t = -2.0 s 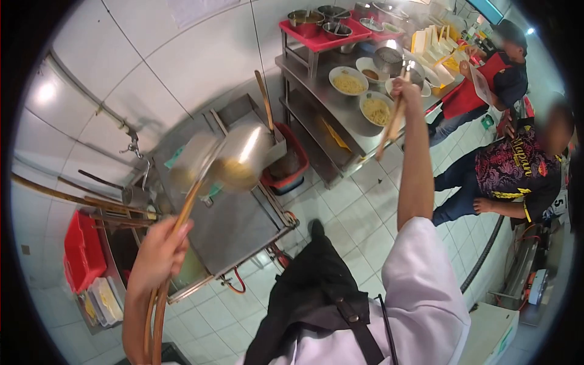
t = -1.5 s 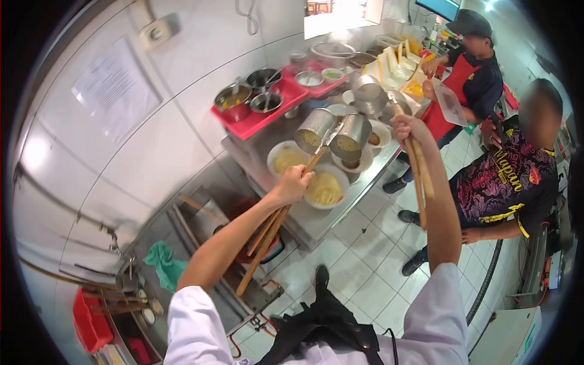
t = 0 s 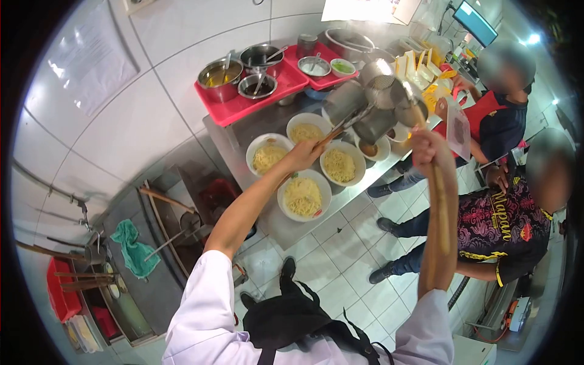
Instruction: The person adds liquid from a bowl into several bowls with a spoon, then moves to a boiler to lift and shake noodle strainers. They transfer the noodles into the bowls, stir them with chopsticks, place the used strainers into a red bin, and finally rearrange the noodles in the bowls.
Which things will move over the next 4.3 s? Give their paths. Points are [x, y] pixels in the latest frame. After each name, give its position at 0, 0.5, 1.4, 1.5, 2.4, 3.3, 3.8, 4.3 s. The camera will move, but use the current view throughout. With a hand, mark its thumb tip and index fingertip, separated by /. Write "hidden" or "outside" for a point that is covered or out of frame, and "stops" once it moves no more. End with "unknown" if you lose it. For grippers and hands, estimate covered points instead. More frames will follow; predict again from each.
pair of wooden-handled noodle strainers: [403, 99] [365, 176] [51, 297] [55, 288] stops
pair of wooden-handled noodle strainers: [351, 119] [165, 288] hidden hidden [59, 292] stops
pair of wooden-handled noodle strainers: [108, 281] [108, 281] [108, 281] [108, 281] [108, 281] [111, 285] [119, 302] [125, 312]
pair of wooden-handled noodle strainers: [118, 279] [118, 279] [118, 279] [118, 279] [118, 279] [120, 284] [131, 304] [130, 308]
long metal chopsticks: [167, 244] hidden hidden hidden hidden [217, 298] [202, 217] [157, 320]
left hand: [324, 147]/[321, 147] [153, 348]/[159, 350] unknown
right hand: [417, 127]/[418, 128] [410, 250]/[390, 245] unknown

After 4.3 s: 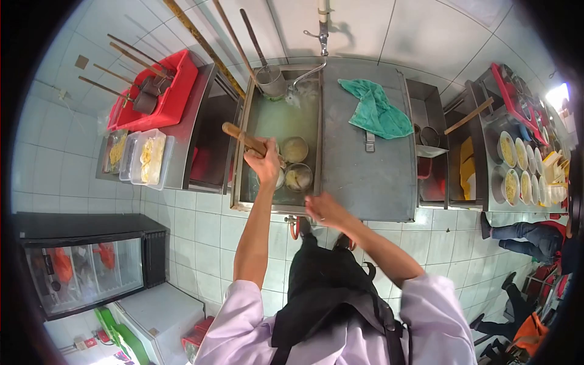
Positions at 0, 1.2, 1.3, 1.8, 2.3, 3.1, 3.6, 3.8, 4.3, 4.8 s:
pair of wooden-handled noodle strainers: [275, 162] [248, 158] [251, 157] [254, 147] [251, 155] [227, 166] [237, 165] [240, 165] [236, 169] [228, 171]
pair of wooden-handled noodle strainers: [291, 162] [267, 163] [269, 162] [274, 147] [266, 156] [239, 168] [250, 169] [255, 168] [251, 172] [239, 170]
long metal chopsticks: [305, 195] [283, 191] [273, 191] [278, 138] [280, 158] [256, 149] [261, 148] [272, 146] [269, 150] [278, 201]
left hand: [272, 138]/[269, 145] [272, 141]/[269, 151] [274, 143]/[269, 152] [270, 144]/[267, 153] [275, 157]/[268, 165] [257, 163]/[248, 174] [275, 166]/[263, 174] [282, 167]/[268, 174] [275, 170]/[264, 177] [265, 151]/[257, 160]
right hand: [307, 209]/[312, 207] [295, 199]/[294, 196] [290, 198]/[288, 196] [301, 158]/[299, 157] [303, 168]/[302, 166] [264, 147]/[261, 145] [270, 142]/[270, 141] [281, 145]/[279, 144] [274, 148]/[273, 146] [298, 199]/[298, 197]

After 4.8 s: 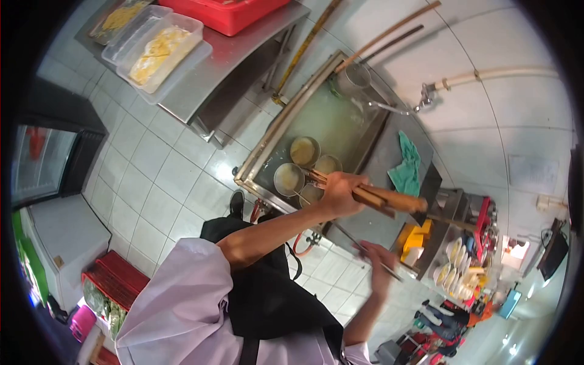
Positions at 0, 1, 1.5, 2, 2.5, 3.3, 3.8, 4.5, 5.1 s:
pair of wooden-handled noodle strainers: [303, 167] [294, 170] [306, 176] [361, 189] [364, 225] [326, 216] stops
pair of wooden-handled noodle strainers: [321, 179] [314, 184] [325, 185] [374, 202] [379, 231] [346, 231] stops
long metal chopsticks: [351, 239] [293, 221] [319, 229] [424, 239] [412, 224] stops
left hand: [369, 188]/[358, 191] [364, 200]/[352, 202] [346, 207]/[349, 202] [363, 205]/[354, 213] [374, 259]/[362, 268] [322, 256]/[310, 247] [313, 233]/[309, 229] [315, 236]/[310, 224] [325, 231]/[321, 235]
right hand: [371, 247]/[365, 241] [296, 222]/[297, 219] [317, 230]/[313, 229] [433, 239]/[429, 237] [385, 254]/[365, 256] [312, 252]/[306, 258] [313, 254]/[304, 259] [314, 249]/[303, 259] [315, 257]/[313, 263]

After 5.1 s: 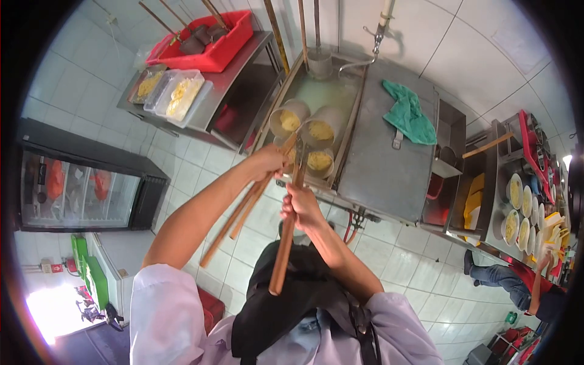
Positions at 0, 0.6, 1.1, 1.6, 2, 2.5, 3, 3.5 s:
pair of wooden-handled noodle strainers: [286, 140] [263, 103] [253, 104] [242, 61] [276, 114] [281, 91] [295, 61] [405, 102]
pair of wooden-handled noodle strainers: [313, 151] [293, 149] [262, 150] [254, 107] [271, 156] [285, 143] [462, 189] [552, 237]
left hand: [290, 157]/[288, 162] [260, 95]/[261, 108] [266, 100]/[258, 105] [250, 69]/[247, 80] [278, 107]/[270, 118] [265, 93]/[261, 100] [259, 64]/[264, 73] [417, 61]/[418, 72]
right hand: [289, 184]/[289, 191] [270, 186]/[274, 188] [253, 164]/[254, 169] [235, 144]/[239, 147] [255, 165]/[257, 171] [258, 151]/[263, 157] [447, 224]/[452, 234] [543, 230]/[543, 231]

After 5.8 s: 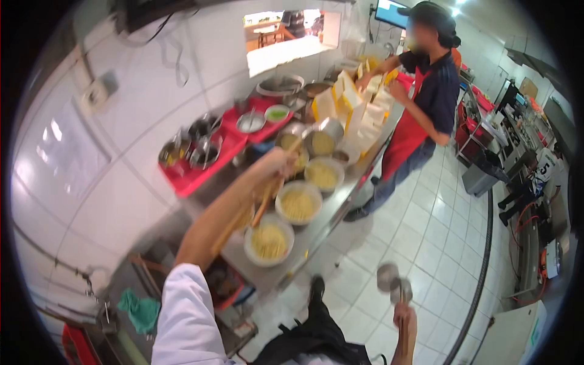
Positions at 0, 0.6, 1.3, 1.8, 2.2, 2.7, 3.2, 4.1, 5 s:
pair of wooden-handled noodle strainers: [304, 143] [322, 139] [330, 132] [334, 125] [235, 247] hidden hidden hidden hidden
pair of wooden-handled noodle strainers: [397, 287] [400, 235] [401, 237] [399, 235] [377, 226] hidden hidden hidden hidden
left hand: [296, 155]/[291, 162] [312, 156]/[313, 157] [318, 148]/[319, 148] [320, 139]/[324, 138] [195, 336]/[208, 327] unknown
right hand: [401, 303]/[404, 307] [407, 246]/[411, 245] [408, 247]/[410, 245] [409, 248]/[411, 246] [405, 252]/[403, 255] unknown

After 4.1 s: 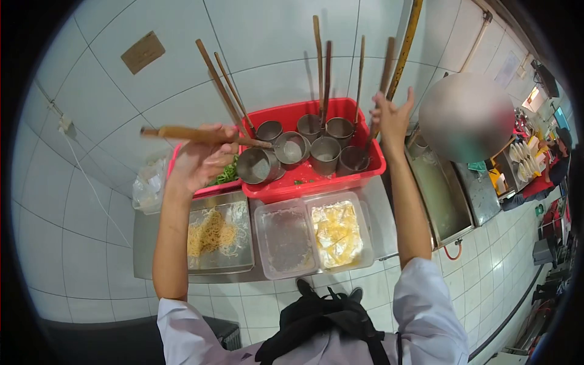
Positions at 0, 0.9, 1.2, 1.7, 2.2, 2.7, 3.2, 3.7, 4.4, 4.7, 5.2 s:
pair of wooden-handled noodle strainers: [276, 151] [287, 159] [287, 159] hidden hidden hidden hidden hidden hidden hidden hidden
left hand: [217, 123]/[235, 134] [269, 135]/[267, 141] [412, 208]/[405, 206] [471, 251]/[468, 252] [500, 231]/[497, 233] [519, 215]/[516, 216] [515, 220]/[512, 221] [499, 217]/[497, 219] stops
right hand: [373, 101]/[395, 92] [471, 257]/[471, 249] [513, 267]/[510, 265] [526, 234]/[526, 232] [529, 146]/[529, 146] [523, 137]/[522, 138] [529, 144]/[528, 145] [521, 148]/[520, 147] stops

